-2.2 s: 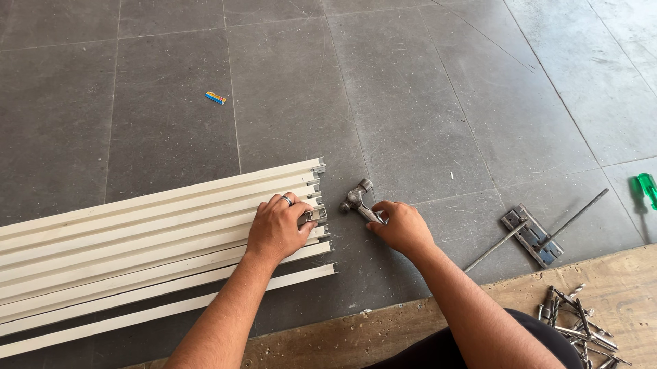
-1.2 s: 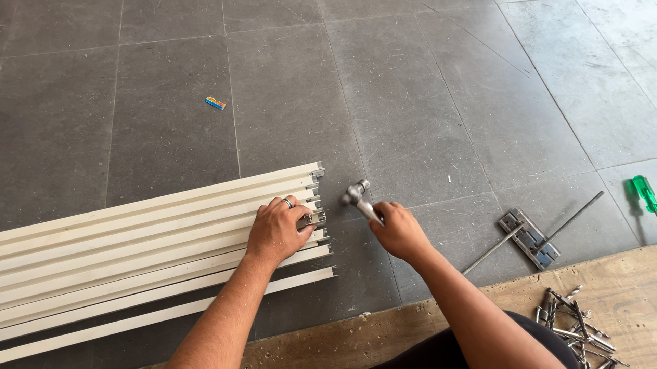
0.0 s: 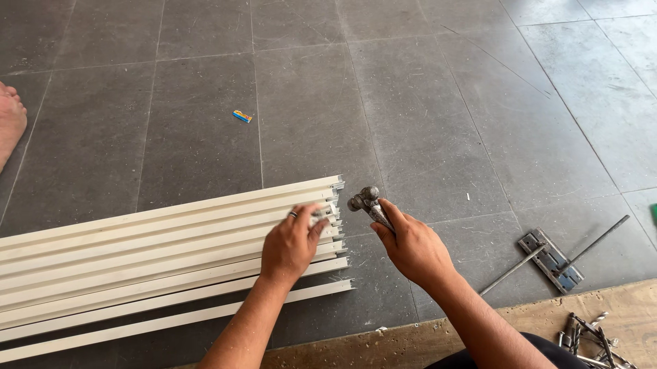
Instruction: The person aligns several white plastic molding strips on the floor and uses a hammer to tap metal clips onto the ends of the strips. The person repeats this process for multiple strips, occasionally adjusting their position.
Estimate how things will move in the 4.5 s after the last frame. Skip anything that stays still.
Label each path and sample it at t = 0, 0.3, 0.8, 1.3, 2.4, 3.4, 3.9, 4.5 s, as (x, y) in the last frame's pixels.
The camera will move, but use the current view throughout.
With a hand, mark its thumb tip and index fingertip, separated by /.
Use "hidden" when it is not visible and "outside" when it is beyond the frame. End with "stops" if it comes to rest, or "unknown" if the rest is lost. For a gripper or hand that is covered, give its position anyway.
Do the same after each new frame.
ball-peen hammer: (378, 213) (379, 213) (376, 215) (378, 215) (376, 214) (374, 214) (374, 214) (350, 213)
right hand: (375, 225)/(385, 201) (376, 225)/(385, 202) (374, 226)/(384, 203) (374, 225)/(384, 202) (373, 226)/(383, 202) (371, 226)/(381, 202) (370, 225)/(380, 200) (353, 227)/(355, 194)

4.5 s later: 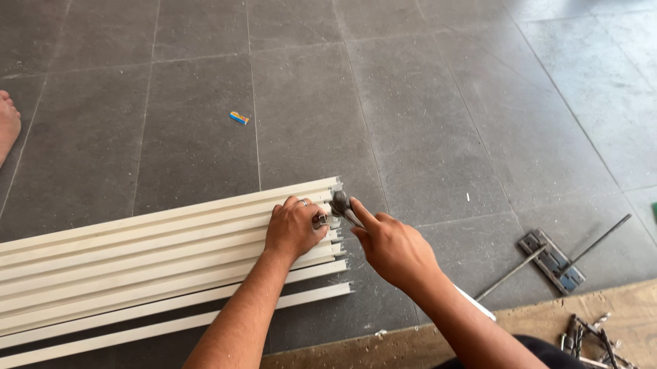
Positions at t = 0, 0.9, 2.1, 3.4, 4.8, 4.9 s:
ball-peen hammer: (350, 214) (374, 205) (373, 207) (369, 207) (368, 211) (363, 209)
small metal clip: (320, 220) (318, 205) stops
left hand: (325, 227)/(320, 222) (318, 219)/(311, 206) stops
right hand: (353, 229)/(355, 195) (374, 220)/(381, 188) (373, 220)/(380, 188) (368, 221)/(375, 189) (367, 223)/(372, 191) (362, 221)/(366, 188)

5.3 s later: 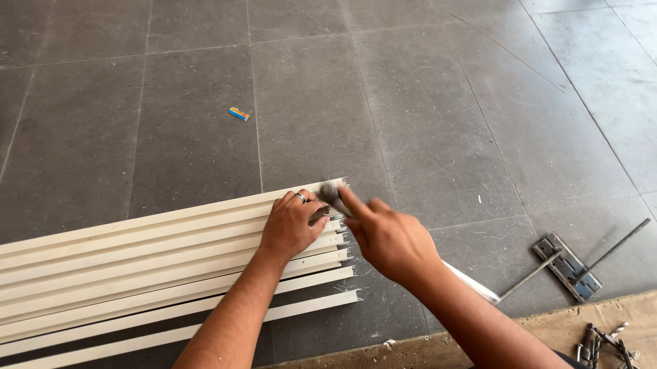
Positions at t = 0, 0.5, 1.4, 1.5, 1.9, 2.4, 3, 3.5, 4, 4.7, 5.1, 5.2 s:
ball-peen hammer: (341, 205) (392, 196) (391, 196) (390, 196) (390, 196) (345, 193) (397, 188) (398, 183) (397, 182) (394, 186) (366, 149) (353, 156)
small metal clip: (319, 214) (328, 205) (325, 196) (325, 196) (326, 196) (320, 201) (320, 188) (333, 187) stops
left hand: (326, 221)/(322, 208) (326, 211)/(320, 199) (322, 209)/(318, 194) (322, 209)/(318, 194) (323, 209)/(320, 194) (326, 209)/(323, 196) (320, 193)/(315, 183) (330, 194)/(327, 182) (331, 194)/(328, 182) stops
right hand: (349, 223)/(346, 179) (390, 210)/(399, 179) (388, 209)/(397, 178) (388, 211)/(397, 179) (387, 211)/(395, 178) (350, 210)/(351, 175) (394, 201)/(404, 171) (394, 196)/(405, 168) (392, 196)/(403, 169) (390, 199)/(400, 172) (366, 174)/(373, 134) (356, 178)/(362, 140)

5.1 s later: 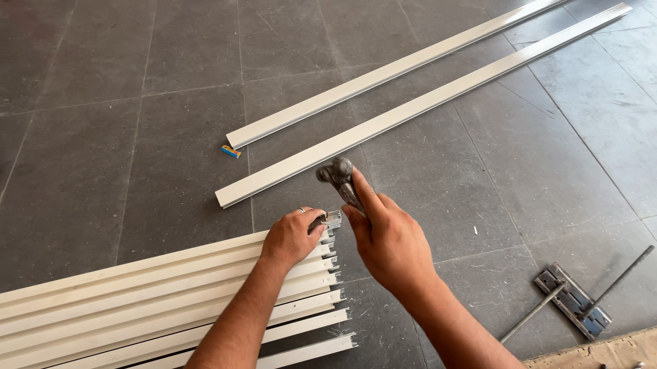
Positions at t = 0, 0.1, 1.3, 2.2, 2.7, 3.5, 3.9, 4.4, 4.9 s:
ball-peen hammer: (348, 193) (336, 199) hidden (396, 243) stops
small metal clip: (330, 218) (328, 219) (393, 295) stops
long white molding strip: (395, 69) (395, 69) (395, 69) (371, 65) (355, 85) (258, 168) (261, 190) (115, 236) (150, 233)
long white molding strip: (429, 99) (429, 99) (429, 99) (410, 110) (394, 133) (274, 182) (282, 199) (131, 246) (158, 244)
left hand: (325, 226)/(322, 214) (325, 227)/(322, 215) (355, 242)/(347, 221) (268, 162)/(258, 138) (299, 186)/(280, 170) (98, 264)/(92, 236) (246, 213)/(238, 195) (109, 241)/(97, 231) (258, 219)/(253, 212)
right hand: (351, 216)/(357, 175) (342, 218)/(347, 180) (406, 229)/(418, 214) (336, 174)/(328, 151) (346, 171)/(343, 155) (364, 175)/(353, 138) (348, 191)/(349, 170) (395, 178)/(405, 174) (418, 176)/(417, 169)

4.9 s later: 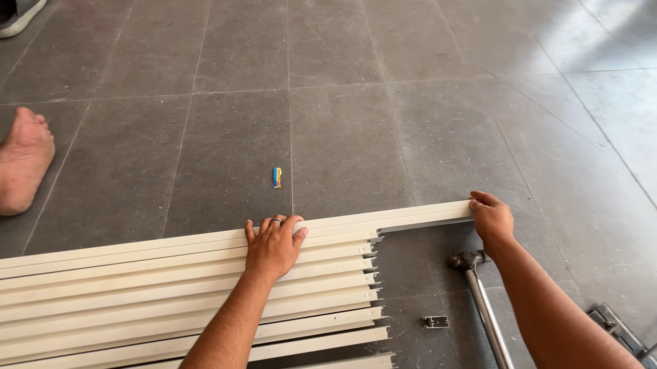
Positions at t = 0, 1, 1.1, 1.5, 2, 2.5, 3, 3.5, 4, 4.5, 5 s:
small metal clip: (435, 322) (435, 322) (435, 322) (427, 321) (408, 234) (382, 207) (396, 216) (363, 217) (345, 218) (346, 219) (352, 208)
long white molding strip: (205, 238) (200, 235) (199, 238) (200, 236) (202, 233) (209, 225) (205, 228) (206, 228) (206, 228) (211, 213) (215, 218)
long white molding strip: (205, 247) (198, 244) (197, 246) (198, 245) (201, 242) (207, 235) (205, 236) (206, 236) (206, 236) (211, 222) (207, 231)
left hand: (303, 229)/(296, 221) (301, 231)/(290, 221) (300, 230)/(291, 222) (297, 229)/(293, 222) (297, 229)/(292, 218) (301, 226)/(294, 210) (309, 233)/(300, 212) (360, 228)/(351, 208) (350, 226)/(341, 214) (350, 228)/(340, 214) (354, 217)/(344, 204)
right hand: (472, 201)/(470, 193) (418, 244)/(417, 230) (418, 268)/(417, 252) (431, 343)/(420, 313) (401, 221)/(400, 228) (378, 206)/(384, 205) (398, 220)/(391, 210) (367, 221)/(363, 208) (378, 219)/(379, 207) (376, 200)/(379, 190) (372, 216)/(372, 210)

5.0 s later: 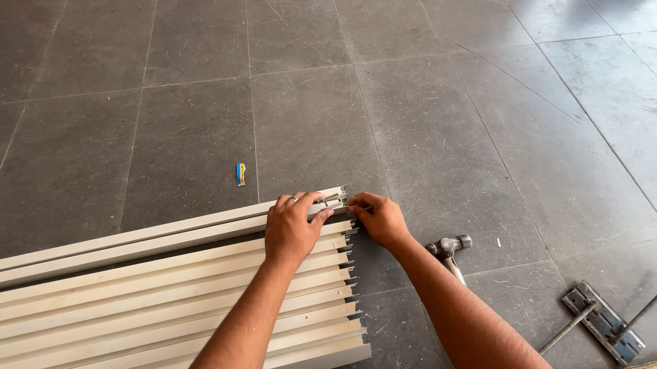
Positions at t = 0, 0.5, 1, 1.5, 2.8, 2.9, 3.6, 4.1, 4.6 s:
ball-peen hammer: (453, 270) (453, 270) (453, 270) (453, 270) (374, 171) (367, 192) (416, 210) (421, 207) (421, 206)
small metal clip: (330, 202) (335, 205) (336, 204) (337, 204) (342, 199) (341, 201) (330, 192) stops
long white molding strip: (169, 243) (181, 240) stops
left hand: (331, 213)/(320, 199) (335, 220)/(325, 204) (337, 218)/(328, 204) (338, 218)/(329, 204) (342, 215)/(334, 199) (344, 215)/(335, 199) (328, 202)/(320, 189) (330, 201)/(324, 187) (333, 201)/(327, 189)
right hand: (351, 208)/(351, 203) (353, 214)/(354, 209) (352, 212)/(353, 209) (352, 213)/(353, 211) (369, 187)/(372, 171) (364, 203)/(370, 189) (408, 215)/(411, 206) stops

